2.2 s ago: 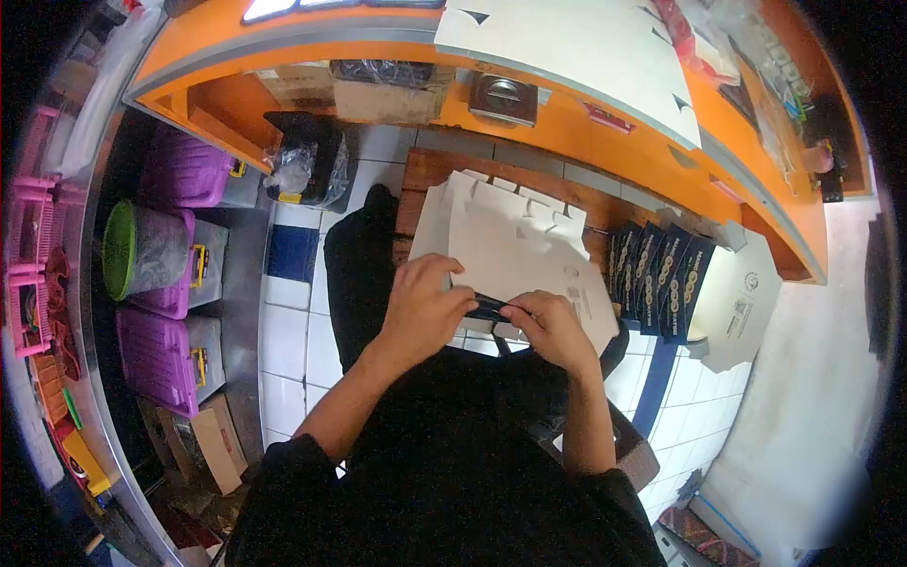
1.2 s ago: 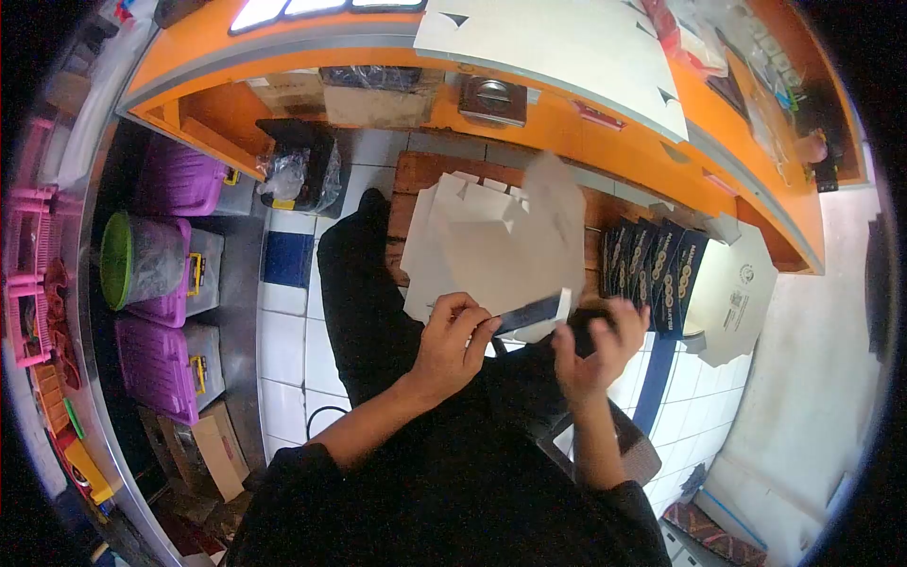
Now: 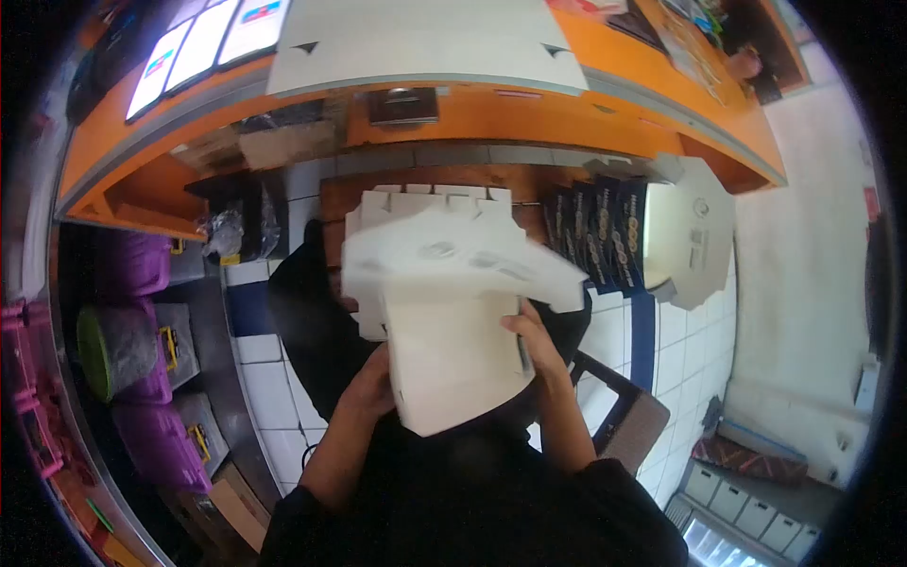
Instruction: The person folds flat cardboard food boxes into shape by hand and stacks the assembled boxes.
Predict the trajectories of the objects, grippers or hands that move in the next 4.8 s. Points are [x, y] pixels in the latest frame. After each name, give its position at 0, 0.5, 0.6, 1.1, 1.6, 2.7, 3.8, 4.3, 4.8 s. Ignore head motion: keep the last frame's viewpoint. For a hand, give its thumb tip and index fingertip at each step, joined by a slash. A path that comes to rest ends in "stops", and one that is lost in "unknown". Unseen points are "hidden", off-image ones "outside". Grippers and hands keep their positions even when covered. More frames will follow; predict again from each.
blue and orange cardboard food box: [456, 319] [469, 328] [464, 311] [473, 301] [456, 279] [450, 330] [670, 228] [670, 238] [676, 238]
left hand: [395, 340]/[422, 325] [433, 332]/[421, 309] [442, 344]/[418, 301] [431, 349]/[429, 313] [435, 350]/[404, 300] [398, 317]/[372, 280] [438, 343]/[434, 308] [417, 326]/[419, 300] [394, 303]/[392, 290]
right hand: [502, 320]/[491, 294] [442, 329]/[442, 322] [458, 310]/[450, 306] [475, 290]/[452, 281] [438, 331]/[440, 305] [435, 387]/[428, 348] [623, 255]/[633, 235] [655, 249]/[652, 244] [671, 255]/[670, 244]

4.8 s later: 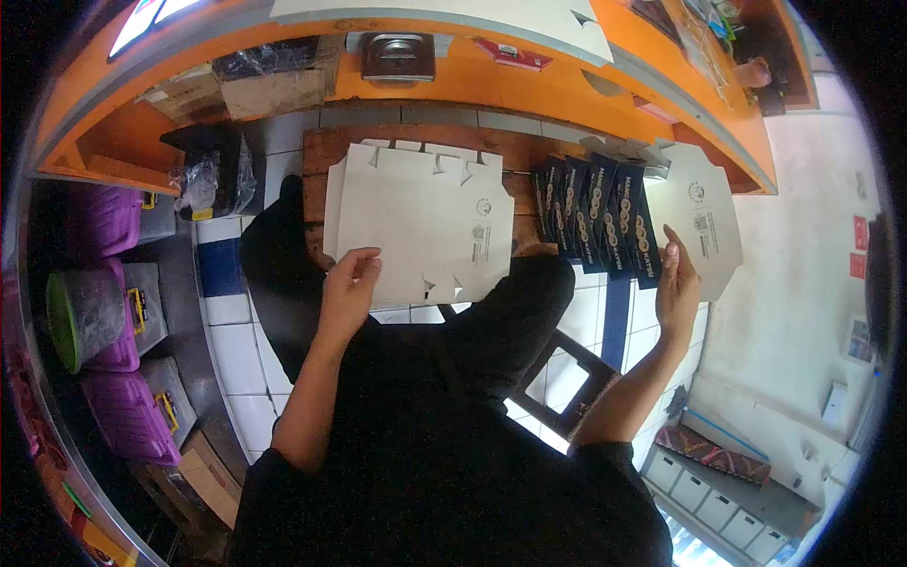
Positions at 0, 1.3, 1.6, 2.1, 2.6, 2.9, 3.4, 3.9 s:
blue and orange cardboard food box: [680, 224] [688, 222] [679, 207] [669, 165] stops
blue and orange cardboard food box: [424, 225] [424, 225] [424, 225] [424, 225] [424, 225] [425, 215] [425, 241] [436, 247]
stack of nested blue food boxes: [592, 214] [592, 214] [591, 210] [599, 175] [604, 181] stops
left hand: [377, 264]/[374, 249] [370, 273]/[335, 246] [370, 274]/[332, 244] [368, 274]/[333, 244] [365, 263]/[336, 248] [350, 251]/[336, 234] [375, 275]/[364, 269] [382, 298]/[376, 287]
right hand: [673, 241]/[670, 229] [597, 243]/[632, 228] [633, 228]/[632, 213] [654, 222]/[652, 211] [498, 272]/[510, 246] [406, 301]/[405, 272] [417, 281]/[421, 276] [415, 306]/[420, 307]

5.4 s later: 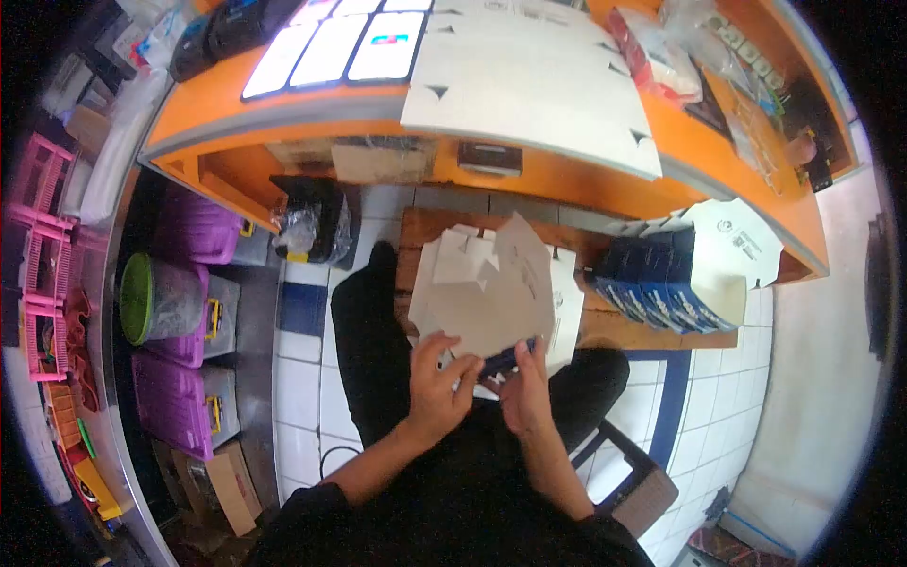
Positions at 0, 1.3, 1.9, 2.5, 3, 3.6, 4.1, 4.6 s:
blue and orange cardboard food box: [489, 305] [507, 360] [516, 349] [517, 332] [513, 344] [560, 381] [541, 365] [489, 357]
left hand: [475, 362]/[468, 356] [469, 369]/[478, 363] [503, 389]/[481, 329] [477, 369]/[490, 339] [489, 385]/[477, 326] [505, 389]/[497, 372] [479, 366]/[477, 345] [430, 340]/[435, 316]
right hand: [519, 343]/[524, 324] [544, 350]/[536, 332] [510, 344]/[501, 338] [521, 339]/[496, 328] [495, 361]/[484, 355] [484, 387]/[486, 379] [476, 378]/[491, 359] [546, 355]/[554, 335]

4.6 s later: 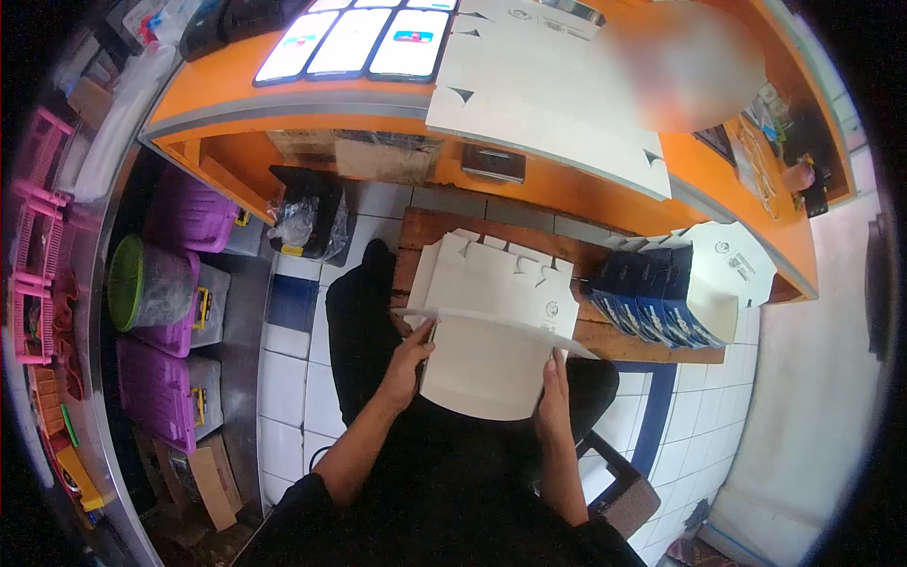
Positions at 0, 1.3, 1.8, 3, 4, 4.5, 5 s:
blue and orange cardboard food box: [711, 282] [711, 282] [711, 282] [726, 290] [495, 367] [486, 338] [487, 341]
blue and orange cardboard food box: [486, 363] [483, 332] [480, 335] [478, 335] [483, 312] [490, 289] [489, 295]
left hand: [430, 344]/[435, 320] [465, 339]/[447, 325] [444, 335]/[442, 326] [445, 330]/[431, 314] [448, 356]/[443, 344] [439, 332]/[434, 316] [439, 331]/[435, 315]
right hand: [545, 364]/[552, 344] [510, 346]/[511, 351] [526, 363]/[522, 345] [699, 333]/[708, 314] [520, 442]/[559, 427] [534, 343]/[532, 329] [534, 339]/[530, 328]

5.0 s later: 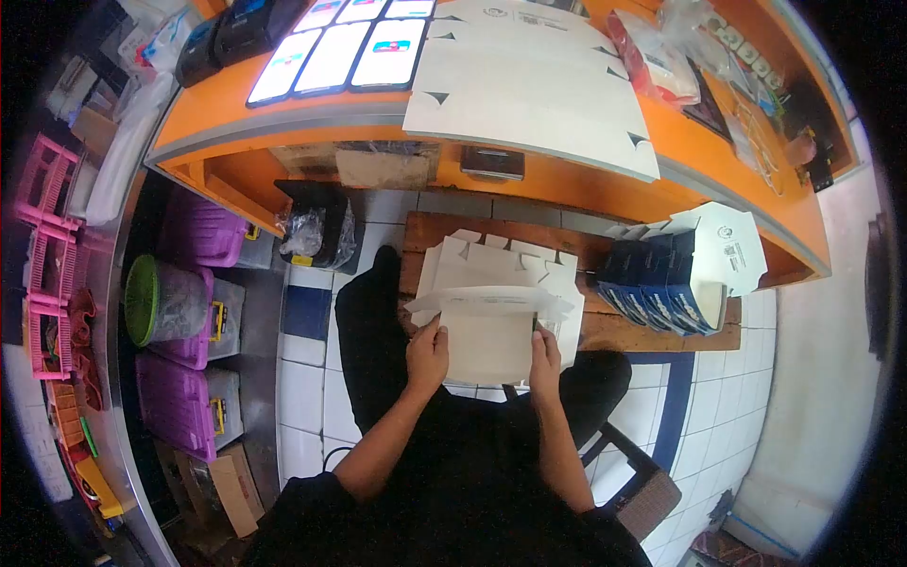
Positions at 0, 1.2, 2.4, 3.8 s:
blue and orange cardboard food box: [489, 337] [487, 342] [464, 329] [492, 331]
blue and orange cardboard food box: [490, 292] hidden [506, 370] [506, 382]
left hand: [443, 330]/[439, 315] [434, 321]/[441, 319] [435, 322]/[445, 329] [414, 328]/[438, 345]
right hand: [537, 334]/[535, 323] [538, 322]/[528, 323] [491, 406]/[520, 324] [559, 353]/[537, 342]

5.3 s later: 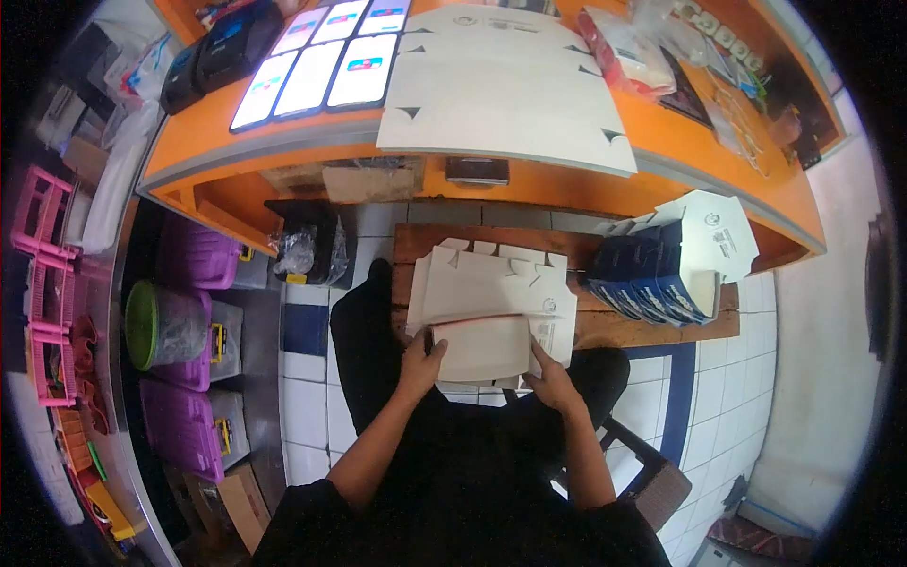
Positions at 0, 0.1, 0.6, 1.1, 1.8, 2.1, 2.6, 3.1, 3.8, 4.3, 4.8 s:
blue and orange cardboard food box: [700, 255] [700, 255] [703, 253] [537, 363] [481, 337] [482, 342] [479, 343] [480, 342] [484, 340] [481, 317] [478, 310]
left hand: [441, 342]/[429, 323] [443, 340]/[432, 324] [402, 338]/[398, 329] [478, 375]/[472, 342] [435, 331]/[429, 318] [422, 326]/[435, 318] [422, 325]/[432, 315] [427, 322]/[434, 321] [429, 332]/[429, 327] [437, 329]/[441, 339] [442, 329]/[445, 335]
right hand: [524, 375]/[531, 335] [549, 367]/[554, 328] [686, 299]/[686, 287] [509, 424]/[506, 401] [529, 332]/[528, 320] [531, 329]/[528, 320] [528, 326]/[523, 319] [528, 318]/[531, 320] [538, 320]/[528, 320] [530, 335]/[518, 343] [514, 335]/[520, 327]

